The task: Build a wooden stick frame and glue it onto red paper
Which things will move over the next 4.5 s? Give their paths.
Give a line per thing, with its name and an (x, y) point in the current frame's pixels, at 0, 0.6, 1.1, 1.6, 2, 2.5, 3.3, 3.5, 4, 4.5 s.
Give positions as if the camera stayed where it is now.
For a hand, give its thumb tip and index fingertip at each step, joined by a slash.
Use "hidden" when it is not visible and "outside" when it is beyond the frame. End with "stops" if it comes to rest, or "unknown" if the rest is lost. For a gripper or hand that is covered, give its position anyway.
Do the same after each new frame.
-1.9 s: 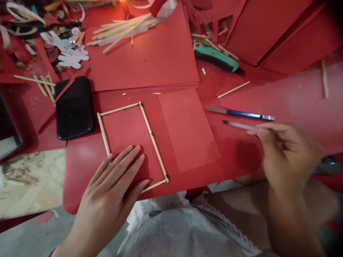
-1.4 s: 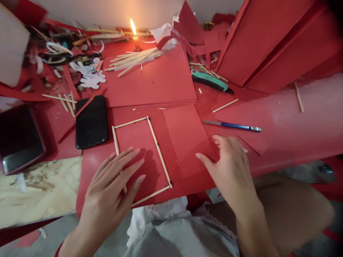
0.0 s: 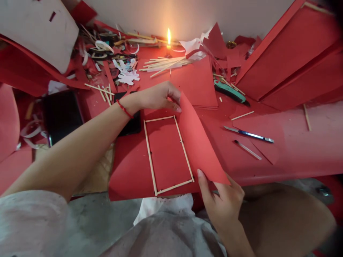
right hand: (205, 169)/(199, 170) (199, 171)/(197, 176) (193, 175)/(197, 188) (193, 176)/(197, 186) (195, 176)/(197, 180) (204, 168)/(199, 173) (210, 173)/(202, 174) (207, 172)/(200, 174) (205, 172)/(200, 182) (206, 171)/(202, 182)

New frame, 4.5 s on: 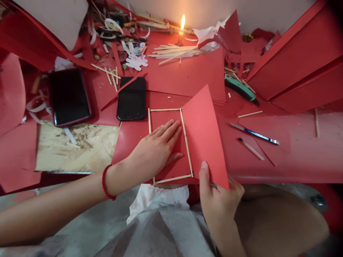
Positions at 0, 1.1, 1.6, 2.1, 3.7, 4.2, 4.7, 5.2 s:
red paper sheet: (205, 137) (206, 140) (190, 145) (182, 148) (192, 140) (180, 143) (180, 146) (189, 151)
left hand: (181, 153)/(181, 128) (181, 153)/(181, 129) (178, 150)/(183, 135) unknown
right hand: (207, 163)/(202, 173) (210, 178)/(209, 143) (203, 159)/(200, 125) (204, 143)/(202, 113) (194, 134)/(192, 109) (201, 161)/(197, 135) (204, 169)/(201, 146) (199, 201)/(204, 190)

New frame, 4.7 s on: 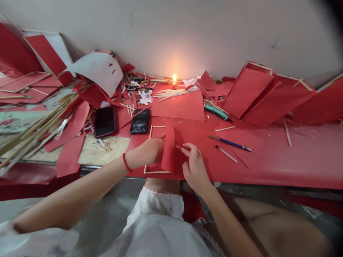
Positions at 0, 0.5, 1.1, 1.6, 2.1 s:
left hand: (166, 152)/(178, 150) (171, 152)/(177, 144) (169, 155)/(175, 146) (170, 155)/(170, 158) (171, 156)/(175, 153)
right hand: (186, 167)/(182, 148) (180, 188)/(180, 173) (175, 182)/(179, 168) (170, 171)/(179, 167) (166, 164)/(183, 140)

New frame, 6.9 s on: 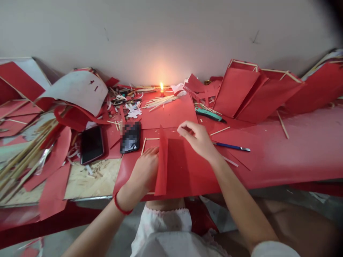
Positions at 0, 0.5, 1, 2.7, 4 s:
red paper sheet: (162, 163) (185, 167) (187, 167) (176, 163) (178, 152)
wooden stick frame on red backing: (151, 157) (161, 169) (162, 167) (168, 140) (169, 141)
left hand: (164, 161)/(171, 158) (150, 167)/(153, 161) (144, 172)/(143, 177) unknown
right hand: (178, 132)/(178, 135) (193, 162)/(188, 147) (198, 165)/(192, 156) (176, 170)/(176, 152) (200, 149)/(197, 137)

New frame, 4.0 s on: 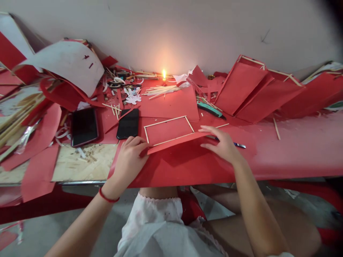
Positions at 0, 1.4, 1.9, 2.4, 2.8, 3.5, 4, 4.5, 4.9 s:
red paper sheet: (177, 143) (166, 153) stops
long wooden stick: hidden hidden hidden (150, 106) (166, 163) (164, 166) (165, 164) (167, 165) (167, 165)
left hand: (148, 147)/(153, 148) (160, 187)/(163, 167) (160, 183)/(157, 165) (161, 185)/(159, 165) (160, 190)/(160, 172) (160, 189)/(158, 168) (163, 185)/(159, 162) (163, 186)/(160, 165) (162, 187)/(159, 165)
right hand: (200, 141)/(198, 129) (212, 120)/(208, 121) (158, 96)/(158, 92) (158, 110)/(155, 109) (168, 161)/(169, 163) (173, 162)/(163, 165) (193, 161)/(190, 162) (194, 162)/(191, 164) (198, 161)/(195, 160)

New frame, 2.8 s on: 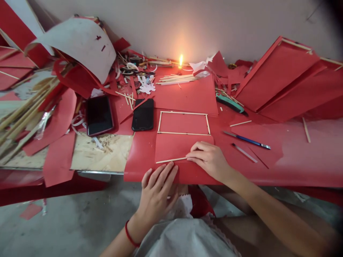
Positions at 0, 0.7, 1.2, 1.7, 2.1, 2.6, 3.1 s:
left hand: (177, 185)/(178, 167) (178, 185)/(177, 163) (181, 181)/(179, 158) (180, 182)/(178, 160) (179, 183)/(177, 160) (178, 184)/(177, 163) (169, 176)/(177, 166)
right hand: (186, 157)/(186, 159) (192, 159)/(181, 161) (213, 158)/(210, 159) (214, 160)/(211, 162) (217, 159)/(214, 157) (246, 153)/(247, 155) unknown

